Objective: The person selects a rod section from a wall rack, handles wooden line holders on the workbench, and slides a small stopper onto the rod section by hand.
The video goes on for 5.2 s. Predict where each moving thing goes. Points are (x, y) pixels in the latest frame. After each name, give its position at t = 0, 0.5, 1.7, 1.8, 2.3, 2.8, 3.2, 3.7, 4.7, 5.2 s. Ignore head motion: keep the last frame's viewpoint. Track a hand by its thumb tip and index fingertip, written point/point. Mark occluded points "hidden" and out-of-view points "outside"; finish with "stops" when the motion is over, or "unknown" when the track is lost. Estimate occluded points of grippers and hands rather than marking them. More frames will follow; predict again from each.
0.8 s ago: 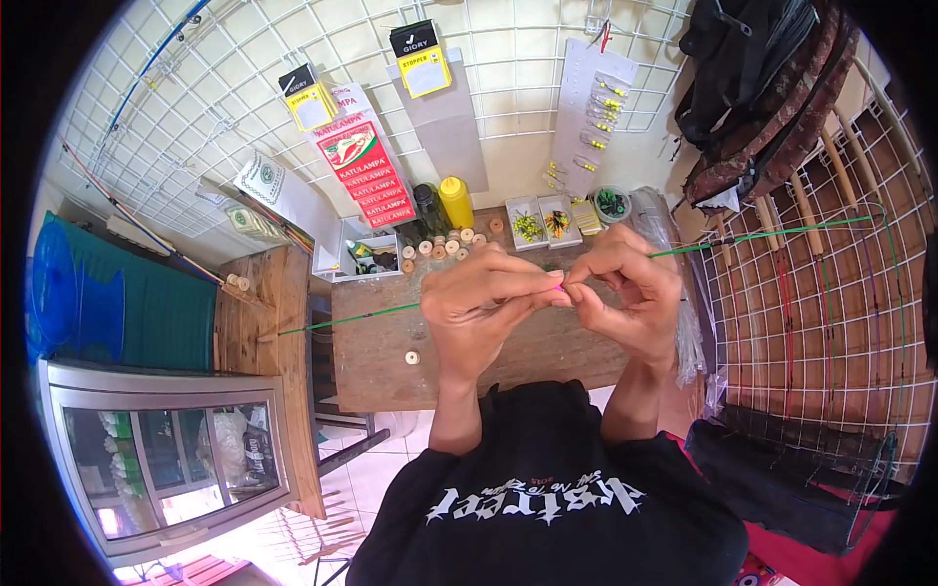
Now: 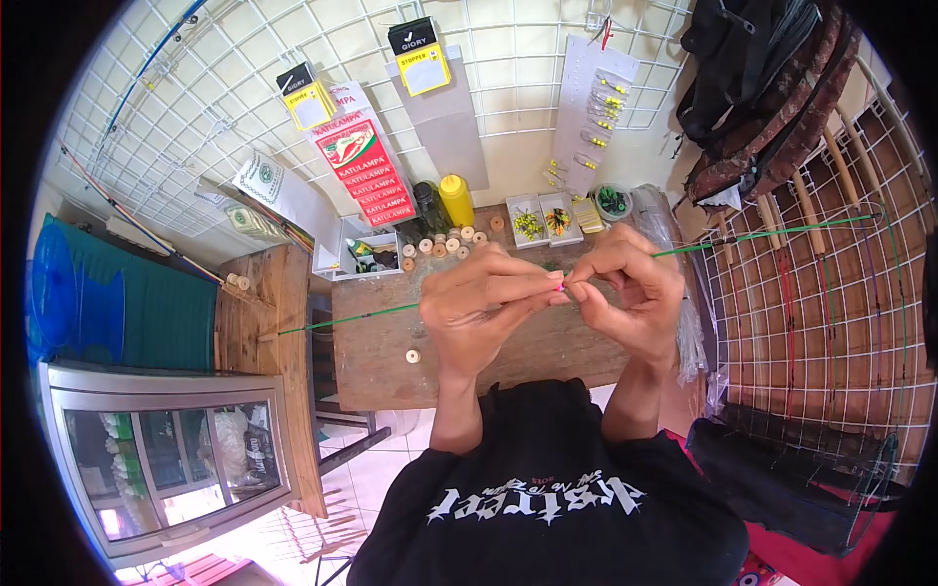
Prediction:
small pink stopper: (561, 289) (562, 286) (543, 247) (541, 245) (540, 243) (541, 259) (541, 265) (545, 272) stops
left hand: (559, 299)/(552, 276) (556, 295)/(552, 278) (553, 256)/(535, 245) (547, 248)/(529, 241) (547, 250)/(528, 243) (548, 263)/(538, 252) (549, 271)/(541, 252) (546, 276)/(532, 263) (550, 286)/(529, 268) (550, 287)/(529, 269)
right hand: (570, 291)/(577, 272) (571, 292)/(578, 275) (604, 259)/(611, 213) (621, 271)/(622, 219) (647, 300)/(627, 272) (593, 314)/(591, 303) (575, 303)/(576, 284) (578, 284)/(586, 271) stops

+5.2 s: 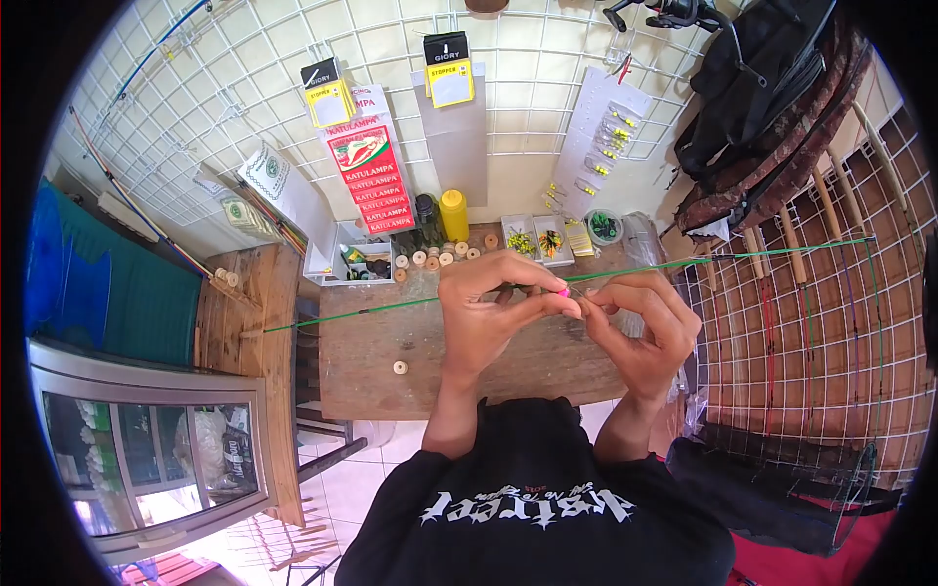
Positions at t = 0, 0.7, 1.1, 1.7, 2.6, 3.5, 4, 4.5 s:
left hand: (569, 304)/(552, 286) (570, 301)/(553, 284) (566, 302)/(550, 284) (567, 293)/(561, 279) (579, 288)/(566, 271) (600, 297)/(583, 293) (576, 306)/(569, 294) (314, 342)/(316, 344)
right hand: (591, 303)/(600, 293) (586, 303)/(597, 293) (585, 301)/(594, 290) (581, 294)/(588, 277) (579, 295)/(593, 281) (624, 297)/(622, 281) (618, 303)/(614, 288) (612, 302)/(608, 289)

